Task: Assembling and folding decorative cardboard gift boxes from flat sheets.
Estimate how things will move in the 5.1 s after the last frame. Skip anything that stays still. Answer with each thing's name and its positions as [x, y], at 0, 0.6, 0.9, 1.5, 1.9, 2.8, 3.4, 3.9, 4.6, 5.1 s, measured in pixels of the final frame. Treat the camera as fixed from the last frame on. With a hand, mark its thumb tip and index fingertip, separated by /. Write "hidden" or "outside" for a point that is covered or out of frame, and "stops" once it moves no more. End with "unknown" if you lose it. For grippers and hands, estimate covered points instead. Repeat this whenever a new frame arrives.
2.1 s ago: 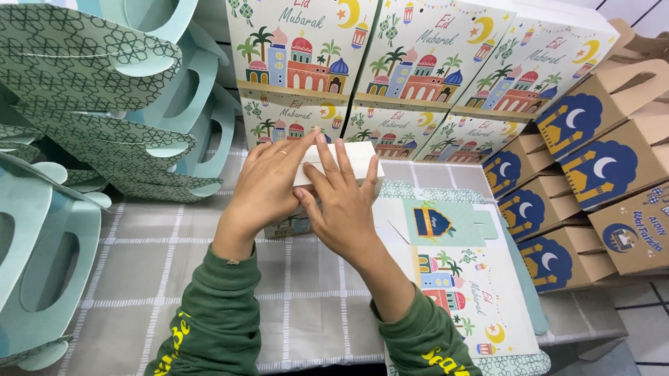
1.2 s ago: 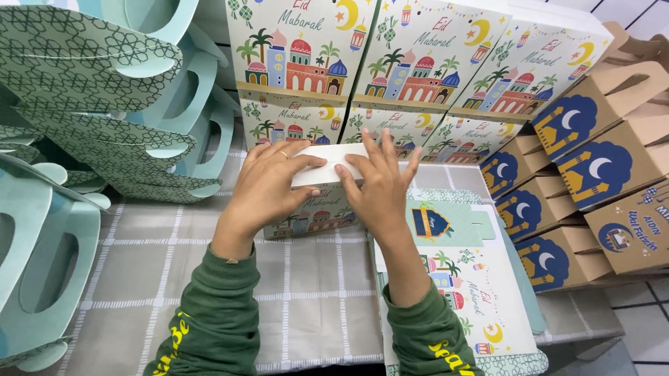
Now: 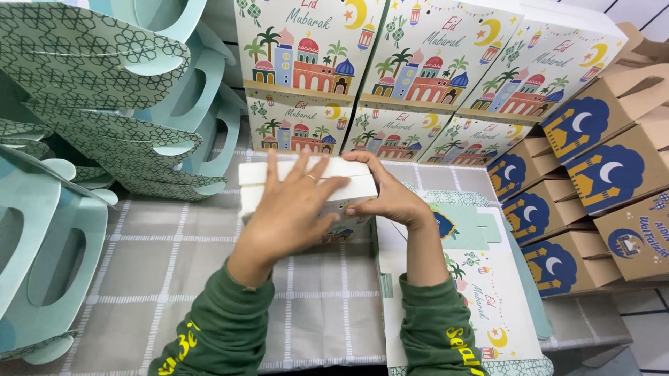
white Eid Mubarak gift box: [308, 195] [194, 232] [164, 259] [145, 263] [136, 269] [109, 276] [111, 254] [114, 251] [122, 246] [122, 246]
left hand: [334, 218]/[346, 183] [337, 201]/[336, 166] [342, 200]/[337, 161] [313, 191]/[314, 165] [287, 201]/[298, 165] [261, 205]/[273, 189] [240, 211]/[238, 197] [241, 215]/[239, 193] [289, 187]/[291, 171] [287, 187]/[285, 172]
right hand: [345, 220]/[345, 162] [302, 216]/[292, 180] [289, 224]/[279, 207] [288, 220]/[287, 205] [316, 197]/[315, 188] [316, 202]/[316, 193] [318, 204]/[317, 193] [318, 205]/[317, 194] [384, 184]/[385, 175] [396, 190]/[403, 201]

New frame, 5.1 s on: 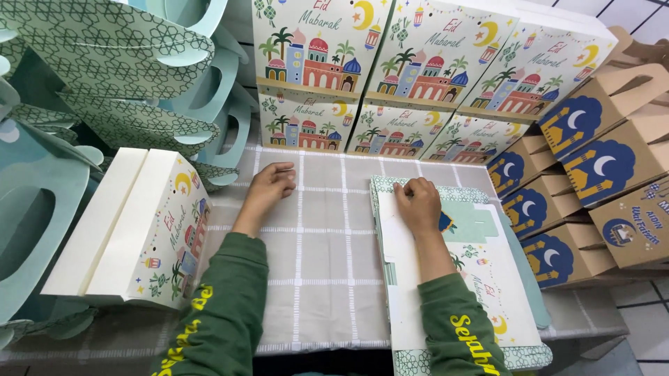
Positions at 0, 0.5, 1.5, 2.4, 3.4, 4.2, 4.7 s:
Eid Mubarak folding box with mint side panel: [458, 267] [429, 243] [349, 228] [366, 181] [352, 163] [316, 224] [311, 225]
left hand: [293, 180]/[292, 166] [369, 225]/[368, 216] [303, 204]/[316, 184] [310, 169]/[315, 170] [271, 169]/[263, 157] [344, 237]/[344, 214] [327, 192]/[311, 173]
right hand: [398, 185]/[404, 196] [356, 171]/[370, 184] [398, 171]/[411, 176] [431, 161]/[413, 176] [450, 176]/[429, 165] [381, 182]/[384, 158] [374, 186]/[386, 158]

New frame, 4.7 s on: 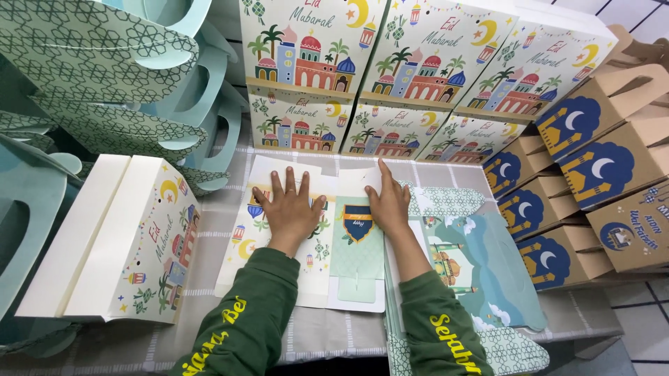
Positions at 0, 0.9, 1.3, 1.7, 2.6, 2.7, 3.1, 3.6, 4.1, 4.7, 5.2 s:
Eid Mubarak folding box with mint side panel: [305, 232] [306, 233] [307, 231] [327, 224] [369, 206] [368, 216] [351, 242] [341, 239] [326, 231] [324, 225] [339, 200]
left hand: [322, 196]/[304, 177] [334, 196]/[321, 176] [287, 182]/[263, 165] [280, 174]/[262, 159] [283, 203]/[282, 192] [285, 206]/[282, 198] [286, 217]/[304, 209] [375, 251]/[371, 220] [336, 239]/[342, 215] [306, 189]/[277, 162] [288, 193]/[291, 174]
right hand: [369, 188]/[381, 160] [379, 183]/[383, 164] [384, 181]/[388, 165] [397, 174]/[410, 162] [453, 215]/[452, 196] [452, 206]/[454, 177] [399, 198]/[413, 165] [391, 184]/[403, 168] [372, 191]/[382, 167] [388, 182]/[400, 160] [416, 175]/[417, 167]

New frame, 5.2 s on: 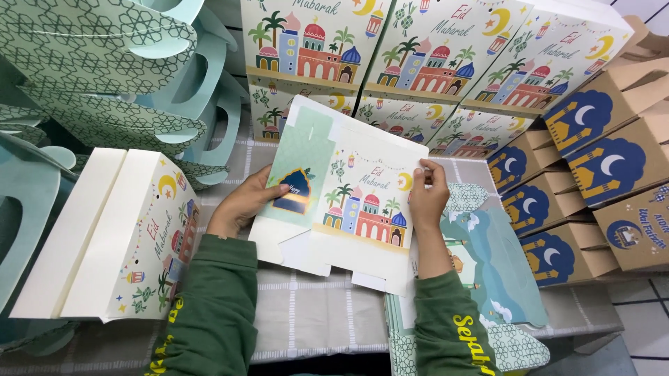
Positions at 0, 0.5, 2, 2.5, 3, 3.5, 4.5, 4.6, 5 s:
Eid Mubarak folding box with mint side panel: [341, 195] [344, 191] [387, 190] [355, 180] [359, 175] [366, 166] [348, 174] [344, 172] [342, 177]
left hand: [290, 188]/[292, 168] [274, 181]/[303, 167] [378, 284]/[389, 214] [358, 254]/[356, 182] [348, 248]/[361, 189] [360, 274]/[347, 219] [307, 229]/[344, 160] [302, 221]/[327, 149] [324, 223]/[339, 195]
right hand: [420, 170]/[421, 162] [435, 174]/[432, 166] [361, 194]/[360, 160] [369, 229]/[367, 173] [340, 278]/[373, 164] [353, 206]/[379, 168] [386, 209]/[374, 186] [386, 208]/[371, 189] [384, 215]/[361, 205]

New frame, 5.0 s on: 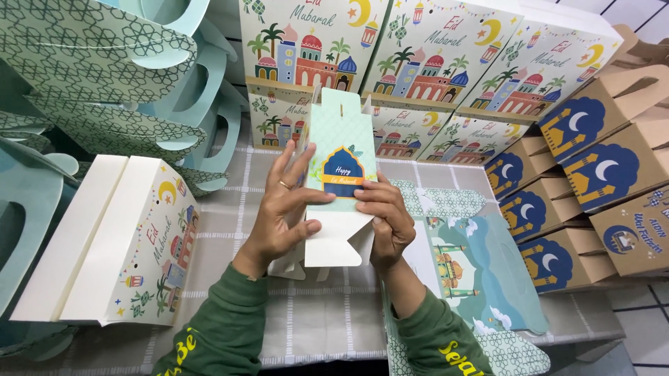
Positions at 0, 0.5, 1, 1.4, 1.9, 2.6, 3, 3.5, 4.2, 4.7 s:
Eid Mubarak folding box with mint side panel: [338, 180] [323, 176] [328, 174] [331, 175] [325, 173] [352, 172] [346, 170] [332, 169] [320, 165] [318, 167]
left hand: [320, 225]/[335, 198] [292, 205]/[309, 182] [298, 217]/[314, 180] [299, 214]/[317, 182] [303, 214]/[310, 181] [358, 266]/[362, 195] [304, 239]/[314, 198] [292, 219]/[311, 197] [273, 203]/[291, 190] [272, 202]/[288, 192]
right hand: [379, 218]/[357, 207] [337, 256]/[348, 202] [312, 230]/[358, 205] [325, 211]/[375, 171] [334, 215]/[333, 217] [351, 208]/[355, 204] [360, 225]/[345, 200] [315, 214]/[314, 203] [273, 267]/[262, 256] [275, 283]/[291, 260]

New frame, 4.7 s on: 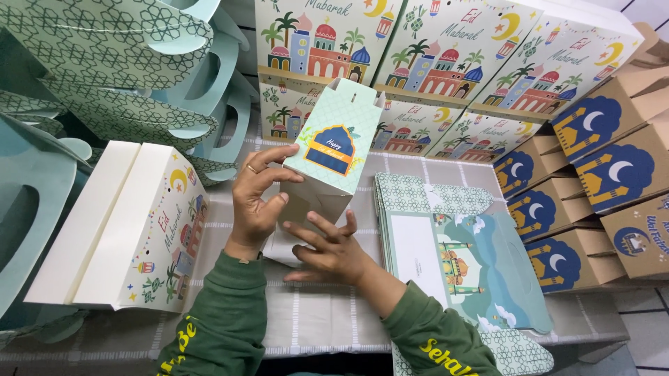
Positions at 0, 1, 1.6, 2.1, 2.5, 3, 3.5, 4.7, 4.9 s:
Eid Mubarak folding box with mint side panel: [330, 160] [330, 156] [332, 157] [343, 158] stops
left hand: [284, 193]/[300, 184] [274, 204]/[299, 185] [294, 224]/[314, 152] [308, 258]/[320, 157] [329, 241]/[320, 154] [342, 208]/[326, 163] [338, 196]/[326, 163] [336, 185]/[319, 164] [335, 187]/[314, 162]
right hand: [283, 275]/[299, 252] [324, 242]/[327, 243] [318, 241]/[323, 243] [331, 214]/[322, 218] [339, 227]/[327, 222] [354, 214]/[383, 205] [335, 203]/[391, 163] [348, 214]/[375, 162] [341, 216]/[370, 165]

